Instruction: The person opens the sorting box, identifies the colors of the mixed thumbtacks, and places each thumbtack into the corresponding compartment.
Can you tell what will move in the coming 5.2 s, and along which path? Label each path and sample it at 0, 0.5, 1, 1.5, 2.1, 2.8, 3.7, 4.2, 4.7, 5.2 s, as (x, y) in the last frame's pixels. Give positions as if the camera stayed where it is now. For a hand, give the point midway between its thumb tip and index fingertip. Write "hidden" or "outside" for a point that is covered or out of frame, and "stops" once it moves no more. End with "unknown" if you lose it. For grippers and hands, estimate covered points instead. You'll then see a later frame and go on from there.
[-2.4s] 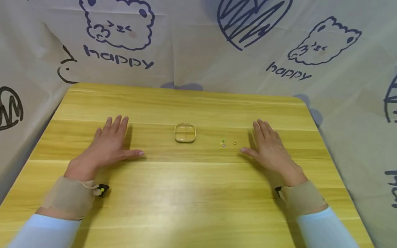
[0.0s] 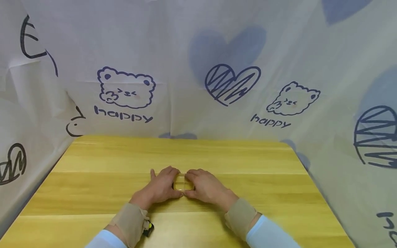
right hand: (185, 179) (184, 180) (185, 179) (187, 175) (188, 170) (193, 163) (196, 160) (219, 170) (227, 179) (226, 182)

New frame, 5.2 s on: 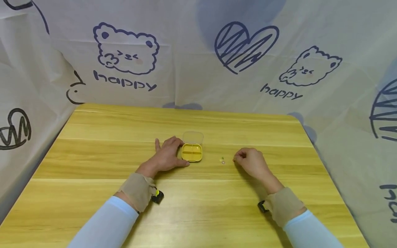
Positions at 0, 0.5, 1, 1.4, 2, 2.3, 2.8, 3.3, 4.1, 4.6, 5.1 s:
red thumbtack: (234, 161) (234, 161) (234, 162) (234, 162) (233, 157) (224, 148) (222, 144) (219, 143) hidden hidden (189, 148)
right hand: (231, 156) (231, 158) (231, 158) (231, 158) (231, 154) (223, 147) (220, 143) (217, 143) (190, 145) stops

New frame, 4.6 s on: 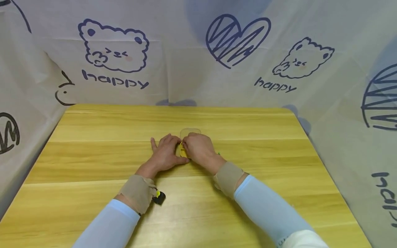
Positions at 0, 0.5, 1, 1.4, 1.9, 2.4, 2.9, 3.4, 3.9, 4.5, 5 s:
purple thumbtack: (219, 158) (219, 158) (219, 158) (219, 158) (219, 158) (220, 158) (220, 159) (220, 159) (221, 144) (218, 136) (219, 134)
right hand: (184, 143) (185, 142) (211, 136) (220, 147) (219, 153) (218, 155) (218, 156) (218, 155) (218, 144) (216, 135) (217, 135)

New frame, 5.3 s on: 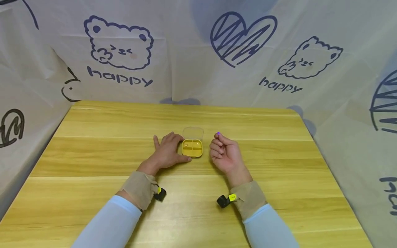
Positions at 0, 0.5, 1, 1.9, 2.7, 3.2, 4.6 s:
purple thumbtack: (218, 134) (201, 140) (198, 142) stops
right hand: (217, 134) (201, 139) (197, 140) (197, 142) (206, 136) (221, 149) (219, 154)

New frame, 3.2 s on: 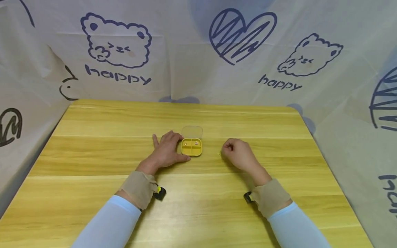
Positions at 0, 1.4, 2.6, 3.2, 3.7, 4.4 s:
yellow thumbtack: (218, 154) (219, 154) (218, 154) (215, 142) stops
right hand: (221, 148) (218, 153) (218, 150) (213, 142) stops

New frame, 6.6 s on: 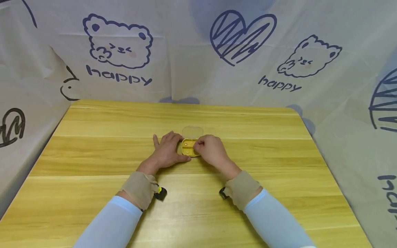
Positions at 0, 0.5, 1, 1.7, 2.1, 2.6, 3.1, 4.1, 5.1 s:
green thumbtack: (221, 151) (221, 151) (221, 151) (222, 151) (223, 150) (224, 149) (223, 149) (223, 148) (224, 137)
right hand: (195, 145) (220, 142) (220, 147) (221, 149) (221, 147) (222, 145) (221, 148) (221, 145) (220, 138)

